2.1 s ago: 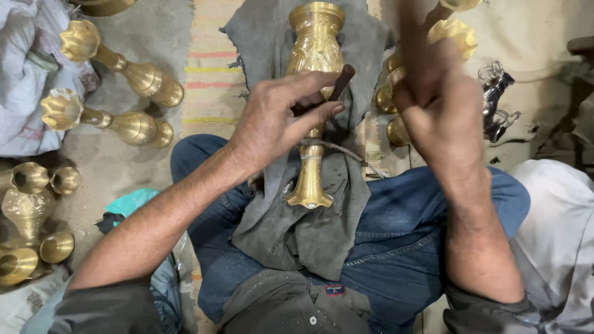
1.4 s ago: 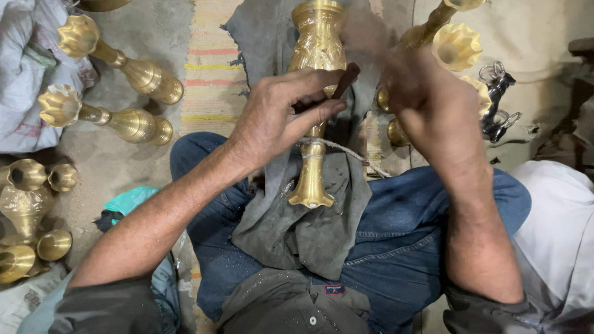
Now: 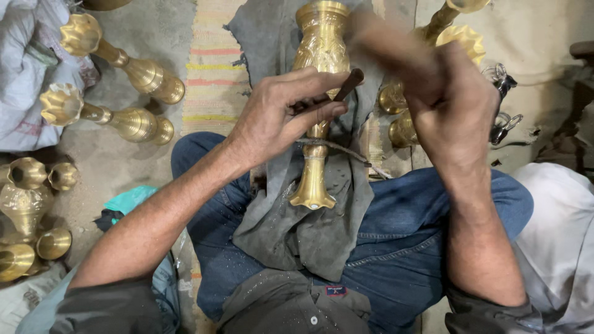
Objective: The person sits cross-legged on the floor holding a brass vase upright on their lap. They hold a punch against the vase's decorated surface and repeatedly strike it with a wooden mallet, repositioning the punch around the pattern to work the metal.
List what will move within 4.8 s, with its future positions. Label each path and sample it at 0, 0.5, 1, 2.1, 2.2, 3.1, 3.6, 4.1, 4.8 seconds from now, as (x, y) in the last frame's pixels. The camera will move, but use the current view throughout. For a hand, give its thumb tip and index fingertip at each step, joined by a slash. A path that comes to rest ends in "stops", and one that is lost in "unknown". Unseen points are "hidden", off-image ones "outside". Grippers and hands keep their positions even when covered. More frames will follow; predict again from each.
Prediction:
wooden mallet: (404, 58) (437, 53) (387, 72) (438, 73) (444, 71) (425, 53) (430, 54) (482, 34) (435, 54)
dark metal punch: (346, 87) (346, 89) (339, 95) (335, 73) (336, 75) (355, 80) (353, 79) (359, 71) (364, 74)
left hand: (337, 113)/(342, 83) (335, 113)/(342, 82) (336, 116)/(346, 92) (332, 99)/(344, 65) (336, 99)/(345, 67) (356, 100)/(359, 74) (353, 102)/(358, 66) (354, 99)/(362, 68) (357, 102)/(363, 72)
right hand: (411, 79)/(431, 60) (405, 84)/(429, 62) (413, 79)/(430, 66) (432, 107)/(460, 97) (433, 104)/(458, 95) (459, 70)/(481, 62) (461, 73)/(487, 64) (457, 80)/(486, 67) (468, 86)/(480, 70)

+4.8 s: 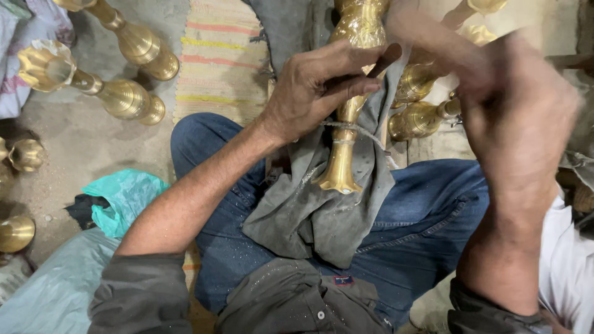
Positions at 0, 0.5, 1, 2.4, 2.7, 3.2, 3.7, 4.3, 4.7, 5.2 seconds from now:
wooden mallet: (450, 51) (460, 49) (426, 66) (407, 45) (422, 40) (418, 56) (434, 31) (415, 43) (409, 46) (439, 27)
dark metal punch: (381, 64) (381, 67) (366, 83) (338, 86) (338, 84) (340, 86) (345, 77) (348, 75) stops
left hand: (372, 92)/(380, 63) (371, 93)/(383, 58) (368, 102)/(381, 72) (346, 97)/(335, 86) (348, 95)/(336, 83) (347, 97)/(343, 75) (350, 96)/(346, 63) (350, 97)/(343, 68) (356, 95)/(347, 67) (354, 95)/(349, 64)
right hand: (476, 85)/(493, 70) (477, 87)/(493, 72) (464, 86)/(483, 66) (448, 43)/(460, 12) (487, 55)/(496, 27) (478, 70)/(482, 46) (451, 70)/(470, 38) (444, 63)/(467, 47) (447, 64)/(470, 36) (434, 69)/(461, 36)

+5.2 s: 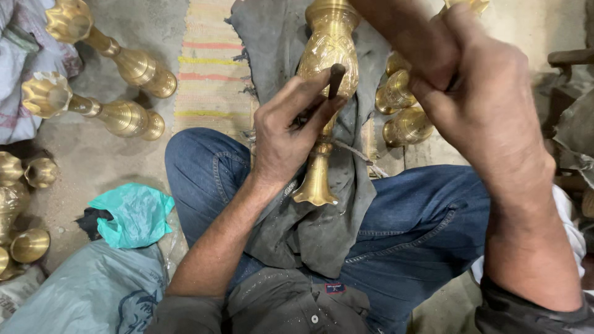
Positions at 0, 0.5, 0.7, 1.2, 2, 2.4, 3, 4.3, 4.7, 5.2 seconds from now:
wooden mallet: (416, 35) (381, 57) (381, 56) (401, 42) (409, 47) (404, 54) (438, 21) (461, 25) (446, 28) (396, 63)
dark metal punch: (335, 83) (335, 87) (336, 87) (343, 81) (348, 90) (345, 94) (346, 84) (350, 85) (351, 84) (347, 91)
left hand: (340, 105)/(332, 75) (334, 107)/(331, 74) (340, 106)/(336, 79) (344, 108)/(338, 79) (356, 112)/(346, 85) (352, 111)/(344, 83) (353, 109)/(346, 81) (352, 113)/(350, 83) (350, 113)/(349, 82) (350, 116)/(351, 91)
right hand: (415, 76)/(438, 43) (425, 60)/(442, 50) (424, 69)/(440, 52) (425, 62)/(449, 46) (452, 50)/(474, 36) (443, 57)/(458, 40) (441, 61)/(453, 35) (434, 72)/(447, 54) (425, 64)/(457, 40) (431, 83)/(448, 61)

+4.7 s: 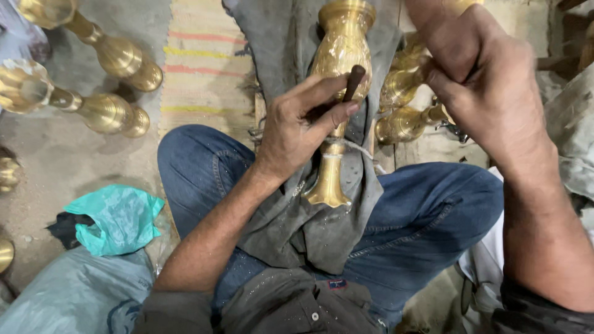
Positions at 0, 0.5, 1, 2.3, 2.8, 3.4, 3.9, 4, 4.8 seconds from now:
wooden mallet: (445, 32) (394, 64) (386, 69) (403, 60) (403, 55) (402, 57) (403, 49) (398, 24) (394, 52)
dark metal punch: (353, 83) (349, 91) (330, 96) (320, 95) (322, 87) (326, 89) (326, 83) (326, 75) (327, 83)
left hand: (352, 112)/(350, 81) (352, 115)/(352, 90) (333, 115)/(336, 93) (331, 100)/(325, 83) (333, 97)/(321, 88) (333, 98)/(325, 78) (335, 95)/(326, 78) (337, 96)/(330, 74) (334, 99)/(326, 86)
right hand: (424, 66)/(455, 45) (426, 84)/(444, 65) (411, 77)/(432, 68) (454, 71)/(465, 51) (453, 70)/(466, 52) (446, 60)/(459, 50) (453, 60)/(461, 47) (447, 59)/(459, 47) (446, 63)/(457, 49)

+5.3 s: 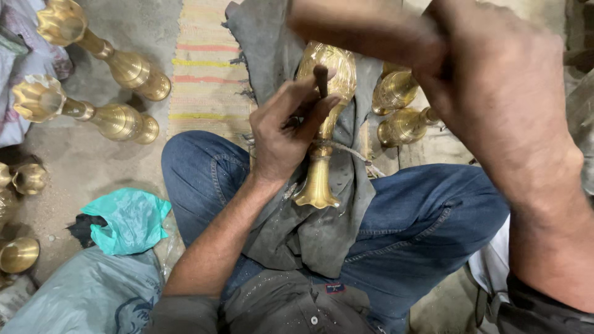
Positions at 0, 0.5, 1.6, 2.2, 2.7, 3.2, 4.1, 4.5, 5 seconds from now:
wooden mallet: (385, 32) (384, 37) (389, 52) (387, 47) (391, 50) (393, 27) (411, 28) (361, 25) (372, 42)
dark metal punch: (321, 82) (321, 87) (324, 88) (326, 79) (327, 83) (329, 78) (331, 79) (290, 80) (275, 95)
left hand: (333, 105)/(327, 82) (333, 106)/(324, 87) (336, 102)/(326, 78) (333, 104)/(328, 73) (337, 104)/(331, 78) (336, 105)/(334, 75) (333, 106)/(334, 78) (307, 93)/(306, 67) (288, 118)/(275, 85)
right hand: (442, 65)/(451, 46) (444, 58)/(447, 34) (439, 52)/(441, 34) (424, 57)/(444, 48) (429, 66)/(447, 45) (418, 57)/(430, 32) (411, 60)/(426, 9) (357, 64)/(377, 6) (341, 89)/(355, 18)

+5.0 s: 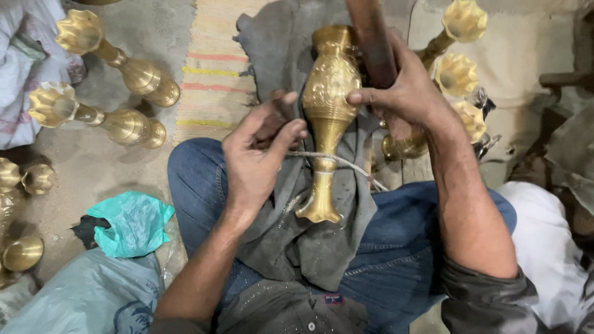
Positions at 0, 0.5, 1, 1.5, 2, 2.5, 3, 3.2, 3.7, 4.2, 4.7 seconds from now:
wooden mallet: (379, 58) (376, 65) (417, 66) (378, 76) (381, 88) (390, 75) (392, 66) (393, 64) (408, 51) (412, 68) (396, 78)
dark metal punch: (281, 107) (342, 107) (339, 103) (327, 105) (329, 107) (335, 99) (336, 99) (336, 101) (338, 99) (350, 102) (351, 100)
left hand: (294, 129)/(282, 96) (340, 130)/(338, 101) (335, 127)/(335, 96) (329, 127)/(324, 99) (334, 125)/(330, 103) (334, 125)/(331, 96) (334, 126)/(331, 98) (333, 128)/(331, 99) (334, 120)/(334, 99) (340, 128)/(345, 103) (344, 126)/(349, 98)
right hand: (347, 102)/(362, 34) (400, 98)/(411, 64) (406, 89)/(429, 64) (404, 95)/(412, 71) (408, 101)/(426, 90) (406, 95)/(425, 82) (405, 99)/(413, 82) (401, 98)/(411, 78) (403, 83)/(425, 65) (414, 90)/(437, 75) (414, 99)/(425, 90)

